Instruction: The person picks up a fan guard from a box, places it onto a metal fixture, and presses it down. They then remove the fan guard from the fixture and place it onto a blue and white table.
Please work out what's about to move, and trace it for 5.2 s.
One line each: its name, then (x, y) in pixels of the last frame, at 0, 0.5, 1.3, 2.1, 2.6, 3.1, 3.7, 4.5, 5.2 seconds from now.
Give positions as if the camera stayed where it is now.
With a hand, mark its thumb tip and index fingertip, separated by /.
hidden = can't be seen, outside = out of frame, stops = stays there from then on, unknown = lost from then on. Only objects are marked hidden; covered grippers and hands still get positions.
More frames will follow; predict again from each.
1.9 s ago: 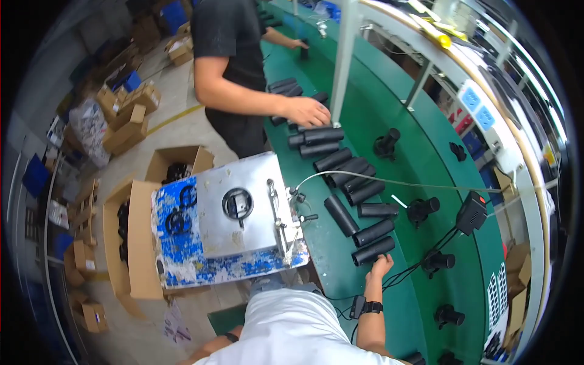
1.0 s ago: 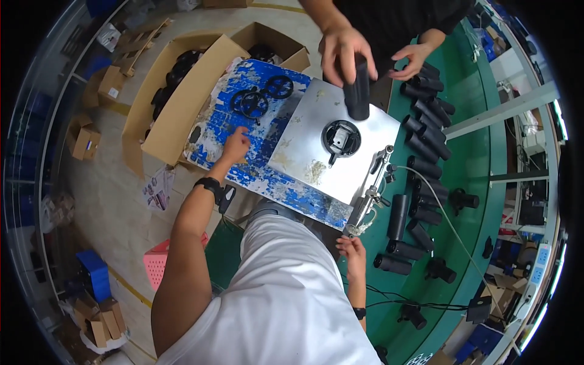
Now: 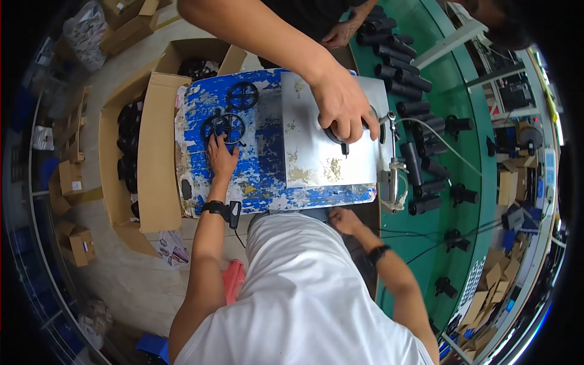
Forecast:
black round fan guard: (229, 129) (235, 155) (269, 209) (309, 242) (315, 215) (336, 163) (348, 119) (349, 123) (343, 127)
left hand: (235, 148)/(223, 134) (236, 172)/(222, 154) (254, 194)/(255, 185) (293, 228)/(293, 218) (305, 218)/(303, 212) (328, 171)/(321, 154) (338, 121)/(342, 102) (337, 123)/(343, 103) (331, 132)/(332, 109)
right hand: (334, 218)/(333, 216) (316, 212)/(319, 210) (314, 189)/(311, 192) (310, 226)/(311, 210) (314, 211)/(316, 198) (334, 171)/(339, 159) (349, 126)/(355, 106) stops

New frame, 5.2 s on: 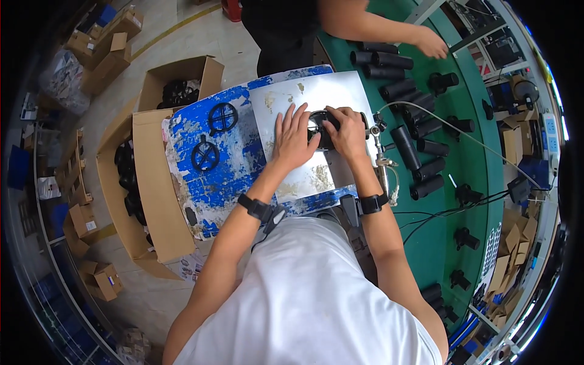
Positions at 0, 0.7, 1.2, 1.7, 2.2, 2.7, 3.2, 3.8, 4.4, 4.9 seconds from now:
left hand: (313, 137)/(309, 112) (308, 131)/(314, 106) (310, 131)/(313, 107) (311, 133)/(310, 106) (319, 136)/(311, 108) (316, 133)/(311, 107) (318, 131)/(313, 104) (319, 153)/(315, 104) (316, 151)/(317, 139) (320, 143)/(319, 135)
right hand: (327, 124)/(330, 107) (330, 137)/(335, 132) (327, 140)/(331, 136) (328, 134)/(339, 122) (334, 133)/(337, 126) (334, 129)/(336, 123) (326, 133)/(336, 124) (412, 145)/(411, 140) (345, 112)/(350, 105) (326, 112)/(329, 109)

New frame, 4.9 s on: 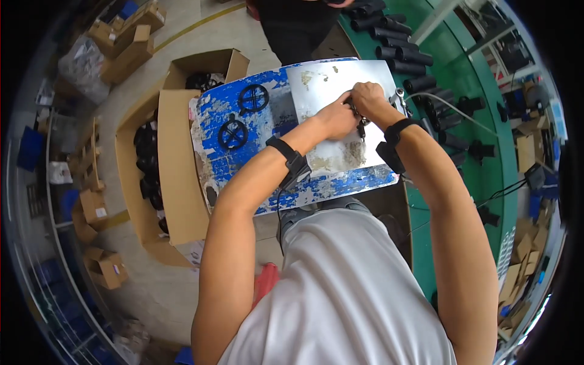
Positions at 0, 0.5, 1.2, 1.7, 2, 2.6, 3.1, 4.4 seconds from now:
black round fan guard: (357, 111) (369, 112) (348, 115) (348, 115) (348, 115) (348, 115) hidden hidden
bunch of black fan guards: hidden hidden (154, 166) (154, 166) (154, 166) (154, 166) (171, 157) (173, 162)
left hand: (353, 130)/(351, 123) (362, 133)/(363, 128) (199, 174)/(195, 170) (177, 199)/(167, 199) (137, 252)/(128, 248) (118, 242)/(116, 238) (176, 166)/(156, 165) (175, 171)/(161, 164)
right hand: (359, 102)/(361, 100) (375, 107)/(383, 97) (235, 205)/(230, 199) (258, 183)/(259, 180) (204, 135)/(204, 138) (169, 128)/(170, 124) (186, 148)/(171, 140) (169, 162)/(173, 152)

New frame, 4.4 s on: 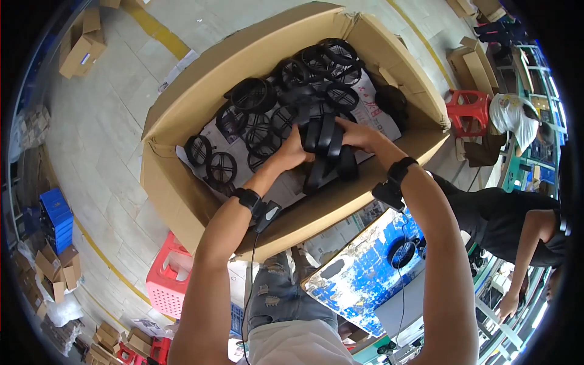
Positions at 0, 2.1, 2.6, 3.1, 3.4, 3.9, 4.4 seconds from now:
bunch of black fan guards: (323, 141) (379, 277) stops
bunch of black fan guards: (297, 78) (297, 78) (297, 78) (290, 85) (282, 88) (290, 107) (299, 107)
left hand: (317, 158)/(311, 118) (328, 204)/(332, 192) (215, 133)/(201, 120) (246, 97)/(236, 108) (246, 90)/(256, 105) (275, 101)/(287, 105) (290, 102)/(295, 100)
right hand: (329, 144)/(329, 123) (404, 283)/(407, 282) (430, 123)/(434, 109) (315, 67)/(341, 54) (306, 79)/(315, 73) (309, 90)/(304, 97) (320, 92)/(315, 94)

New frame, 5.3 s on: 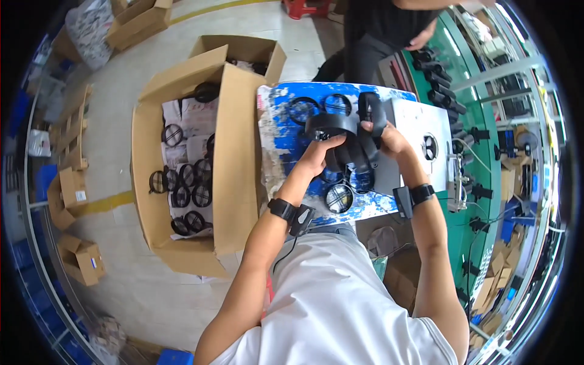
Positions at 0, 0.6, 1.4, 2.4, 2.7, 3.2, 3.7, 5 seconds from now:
bunch of black fan guards: (348, 135) (339, 145) (343, 140) stops
black round fan guard: hidden (322, 170) (296, 196) (372, 198) (435, 182) (445, 170) (434, 161) (419, 143)
left hand: (340, 139)/(344, 127) (342, 158)/(325, 141) (308, 192)/(305, 181) (366, 175)/(373, 177) (432, 173)/(423, 166) (437, 164)/(430, 173) (431, 162)/(424, 151) (420, 157)/(409, 125)
right hand: (363, 125)/(360, 120) (363, 154)/(368, 133) (353, 246)/(350, 243) (396, 250)/(397, 238) (426, 196)/(427, 183) (449, 176)/(444, 164) (434, 163)/(434, 159) (478, 167)/(473, 163)

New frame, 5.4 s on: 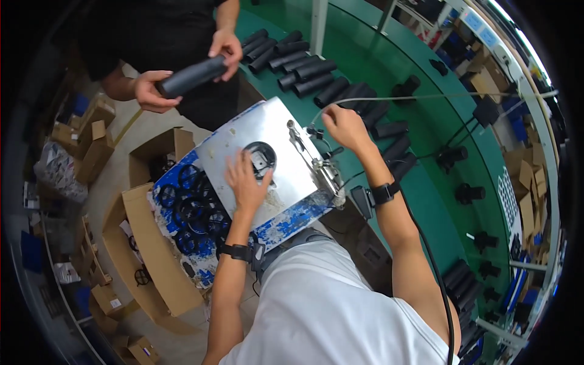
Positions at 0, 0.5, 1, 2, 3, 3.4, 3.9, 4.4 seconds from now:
black round fan guard: hidden hidden (221, 223) (206, 200) (245, 207) (252, 200) (239, 194) (260, 172)
left hand: (270, 174)/(249, 155) (269, 178)/(265, 169) (226, 217)/(221, 210) (198, 208)/(192, 200) (238, 148)/(249, 148) (237, 140)/(252, 145) (231, 162)/(230, 161) (257, 177)/(250, 163)
right hand: (321, 122)/(323, 121) (263, 148)/(261, 139) (284, 184)/(284, 169) (299, 226)/(295, 214) (231, 200)/(236, 192) (236, 191)/(241, 185) (235, 197)/(244, 185) (266, 176)/(264, 159)

